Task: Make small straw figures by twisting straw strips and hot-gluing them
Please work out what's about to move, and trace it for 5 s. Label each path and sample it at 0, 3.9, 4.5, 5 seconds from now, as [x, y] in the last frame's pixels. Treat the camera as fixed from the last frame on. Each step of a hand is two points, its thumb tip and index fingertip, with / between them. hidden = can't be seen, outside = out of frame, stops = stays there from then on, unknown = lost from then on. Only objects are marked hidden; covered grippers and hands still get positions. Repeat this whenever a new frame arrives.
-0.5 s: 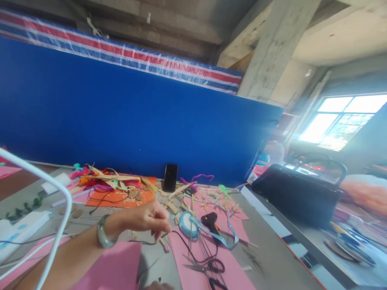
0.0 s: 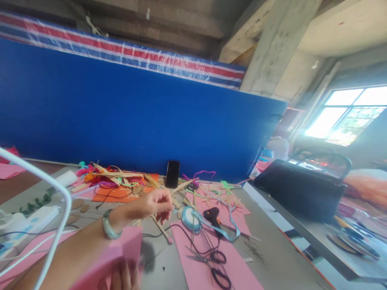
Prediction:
left hand: [176, 207]/[168, 208] [140, 215]/[141, 217] [140, 214]/[142, 216] [143, 203]/[147, 209]

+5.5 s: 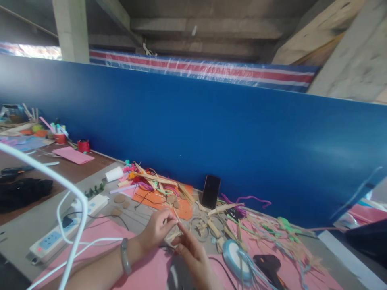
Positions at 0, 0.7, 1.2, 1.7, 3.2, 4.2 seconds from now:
thin straw strip: [177, 219] [170, 210] [165, 205] hidden [174, 232] [173, 232]
left hand: [177, 219]/[175, 225] [167, 210]/[166, 215] [163, 208]/[165, 214] unknown
right hand: [179, 241]/[177, 222] [224, 224]/[216, 215] [223, 211]/[227, 206] [197, 215]/[195, 214] [182, 229]/[182, 236] [183, 228]/[181, 234]

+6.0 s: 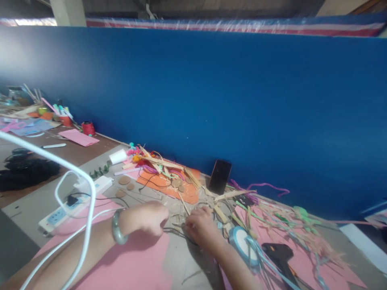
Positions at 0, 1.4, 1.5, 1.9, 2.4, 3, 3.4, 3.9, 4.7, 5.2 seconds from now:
thin straw strip: [177, 223] [180, 216] [180, 216] [182, 214] [182, 217] [195, 277] [195, 277] [195, 277] [195, 277] [190, 277]
left hand: [157, 230]/[157, 232] [183, 215]/[175, 220] [183, 215]/[176, 219] [183, 213]/[177, 219] [180, 215]/[177, 221] [165, 200]/[166, 206] [163, 190]/[167, 201] [170, 194]/[169, 199] [164, 197]/[164, 209] [179, 210]/[176, 216]
right hand: [190, 223]/[189, 229] [181, 214]/[181, 219] [183, 213]/[181, 220] [183, 210]/[180, 219] [181, 212]/[181, 222] [210, 199]/[202, 221] [208, 204]/[206, 189] [228, 199]/[226, 197] outside [202, 271]/[198, 272]

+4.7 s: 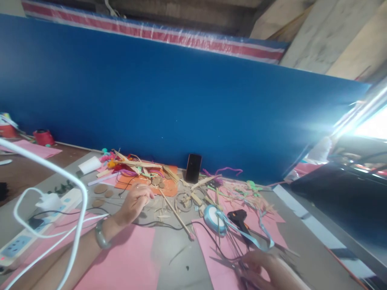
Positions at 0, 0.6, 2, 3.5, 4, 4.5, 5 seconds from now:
thin straw strip: [178, 255] [175, 253] [168, 212] stops
left hand: [146, 194]/[147, 204] [161, 202]/[159, 208] [168, 213]/[168, 212] [168, 216]/[168, 218] [171, 215]/[167, 217] [169, 215]/[169, 217] [167, 212]/[166, 216]
right hand: [244, 265]/[243, 269] [186, 248]/[183, 251] [172, 213]/[171, 221] [168, 212]/[170, 221] [170, 212]/[173, 221] [169, 214]/[171, 222] [165, 217]/[167, 221]

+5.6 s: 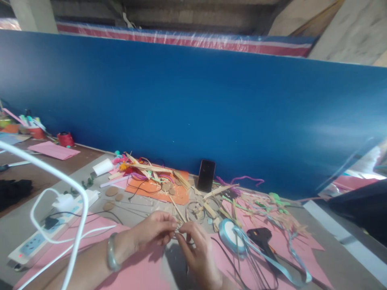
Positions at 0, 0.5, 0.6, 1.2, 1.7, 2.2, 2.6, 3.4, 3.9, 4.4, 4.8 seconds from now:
left hand: [178, 223]/[175, 229] [180, 227]/[177, 231] [180, 227]/[177, 231] [178, 224]/[173, 230] [179, 227]/[174, 234] [180, 223]/[174, 236] [175, 223]/[174, 224] [177, 233]/[171, 241] [179, 232]/[171, 236] [175, 213]/[176, 220] [173, 224]/[182, 218]
right hand: [179, 234]/[177, 234] [183, 233]/[178, 233] [183, 231]/[180, 234] [186, 226]/[184, 233] [183, 231]/[181, 237] [183, 229]/[182, 234] [183, 229]/[182, 235] [178, 237]/[178, 243] [181, 233]/[179, 238] [183, 227]/[183, 235] [184, 225]/[184, 233]

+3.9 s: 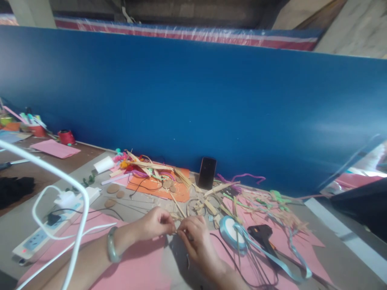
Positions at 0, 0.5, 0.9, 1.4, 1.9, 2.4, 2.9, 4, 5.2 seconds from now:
thin straw strip: [177, 230] [179, 224] [182, 220] [179, 224] [177, 225] [179, 223] [180, 227] [180, 222] [178, 225]
left hand: [180, 229]/[172, 232] [177, 210]/[177, 217] [174, 221]/[183, 215] [181, 221]/[180, 226] [179, 217]/[178, 221] [180, 222]/[180, 211] [180, 226]/[178, 223] [182, 223]/[177, 230] [182, 226]/[175, 232]
right hand: [182, 230]/[181, 235] [184, 224]/[184, 231] [186, 222]/[185, 230] [183, 224]/[183, 232] [180, 226]/[183, 235] [180, 225]/[177, 227] [183, 221]/[183, 229] [183, 220]/[182, 226] [182, 220]/[181, 229]

